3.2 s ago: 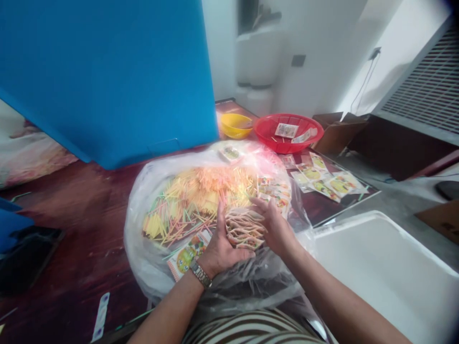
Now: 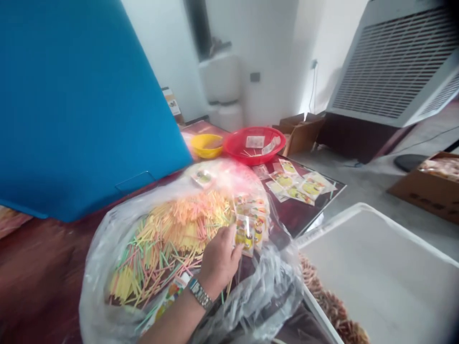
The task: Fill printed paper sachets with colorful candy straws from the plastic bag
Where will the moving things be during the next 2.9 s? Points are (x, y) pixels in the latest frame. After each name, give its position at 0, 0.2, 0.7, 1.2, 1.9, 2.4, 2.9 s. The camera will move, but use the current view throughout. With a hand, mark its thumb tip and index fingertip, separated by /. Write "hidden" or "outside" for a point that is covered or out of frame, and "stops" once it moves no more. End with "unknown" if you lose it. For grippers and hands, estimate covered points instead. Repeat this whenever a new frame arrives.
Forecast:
small stack of filled sachets: (250, 224) (252, 223) (254, 235) (254, 233) (226, 224) (245, 244) (248, 237)
left hand: (239, 244)/(239, 227) (244, 244)/(241, 218) (254, 247)/(240, 214) (265, 252)/(252, 227) (238, 230)/(236, 221) (266, 263)/(249, 229) (258, 236)/(257, 228)

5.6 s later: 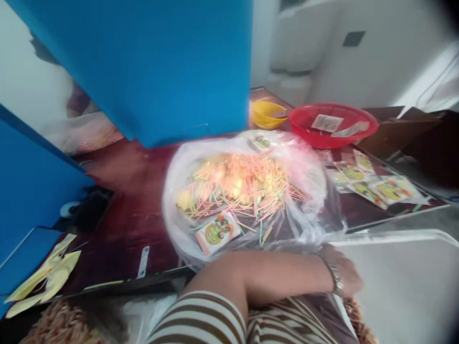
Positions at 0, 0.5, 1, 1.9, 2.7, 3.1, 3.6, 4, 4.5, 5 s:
bunch of colorful candy straws: hidden hidden hidden hidden (194, 199) (198, 216) (210, 214) (224, 211) (216, 219) (205, 209)

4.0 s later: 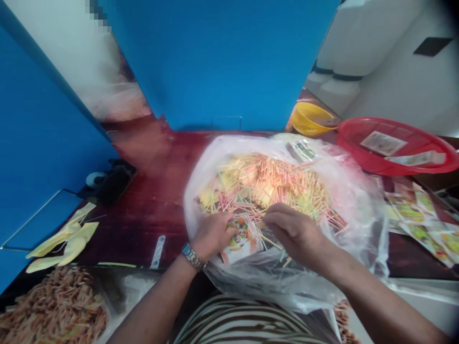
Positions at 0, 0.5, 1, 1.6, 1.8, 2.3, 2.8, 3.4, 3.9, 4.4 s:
printed paper sachet: (241, 240) (240, 245) (240, 243) (233, 241) (231, 242) (229, 241) (235, 245) (240, 232) hidden hidden
bunch of colorful candy straws: (261, 225) (244, 228) (246, 220) hidden hidden hidden hidden hidden hidden hidden
left hand: (239, 231)/(236, 228) (240, 227)/(239, 230) (239, 227)/(238, 236) (223, 232)/(231, 223) (222, 233)/(230, 222) (219, 232)/(226, 224) (231, 232)/(240, 220) (246, 237)/(245, 214) (232, 231)/(233, 229) (239, 243)/(240, 231)
right hand: (267, 226)/(261, 236) (253, 237)/(251, 246) (271, 219)/(259, 217) (248, 207)/(246, 209) (243, 209)/(243, 212) (245, 197)/(246, 203) (241, 221)/(232, 202) (257, 230)/(242, 210) (276, 202)/(275, 202) (229, 190)/(230, 192)

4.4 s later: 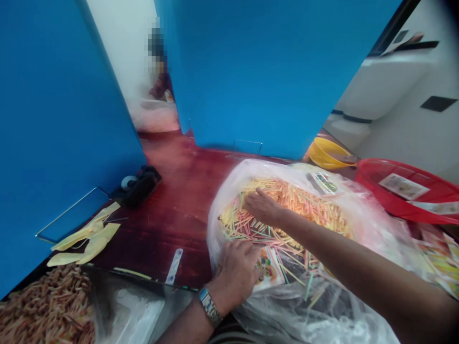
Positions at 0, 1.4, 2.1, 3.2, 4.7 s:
bunch of colorful candy straws: hidden (252, 221) (281, 244) (275, 245) hidden
left hand: (262, 267)/(262, 254) (275, 236)/(267, 240) (263, 252)/(262, 252) (266, 252)/(265, 259) (258, 245)/(264, 234)
right hand: (251, 209)/(250, 211) (259, 224)/(254, 225) (292, 253)/(287, 261) (295, 256)/(280, 252) (271, 234)/(253, 229)

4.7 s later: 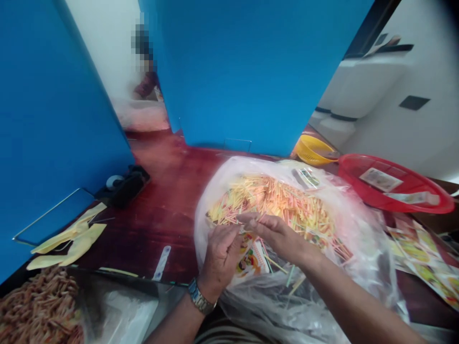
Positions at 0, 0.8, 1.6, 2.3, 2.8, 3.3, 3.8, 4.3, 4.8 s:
printed paper sachet: (247, 254) (242, 253) (281, 255) (308, 253) (331, 251) stops
bunch of colorful candy straws: hidden hidden hidden hidden (238, 204) (228, 206) (239, 218) (262, 238) (254, 235)
left hand: (240, 238)/(247, 228) (231, 235)/(237, 223) (284, 267)/(283, 256) (252, 263)/(253, 263) (236, 215)/(240, 210) (224, 193)/(229, 197) (252, 221)/(249, 227) (244, 248)/(239, 233) (248, 242)/(247, 248)
right hand: (250, 227)/(235, 223) (247, 195)/(247, 186) (303, 257)/(299, 231) (236, 201)/(236, 203) (246, 198)/(244, 201) (244, 220)/(239, 217) (242, 217)/(238, 215) (277, 246)/(276, 258) (269, 237)/(260, 240)

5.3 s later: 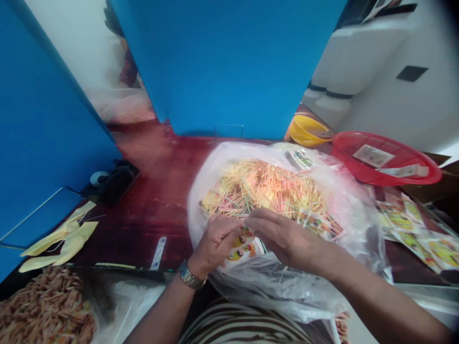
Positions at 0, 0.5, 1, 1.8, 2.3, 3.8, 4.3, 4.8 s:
printed paper sachet: (245, 246) (245, 247) (258, 234) (263, 243) (321, 236) hidden (323, 234) (323, 234)
left hand: (241, 232)/(249, 227) (235, 232)/(241, 221) (248, 228)/(256, 218) (240, 229)/(247, 218) (257, 245)/(261, 239) (230, 180)/(240, 185) (231, 185)/(238, 190) (225, 184)/(236, 188)
right hand: (266, 232)/(247, 226) (273, 224)/(273, 231) (267, 215)/(261, 218) (264, 220)/(252, 219) (329, 226)/(324, 211) (238, 201)/(228, 177) (231, 199)/(227, 204) (234, 205)/(236, 210)

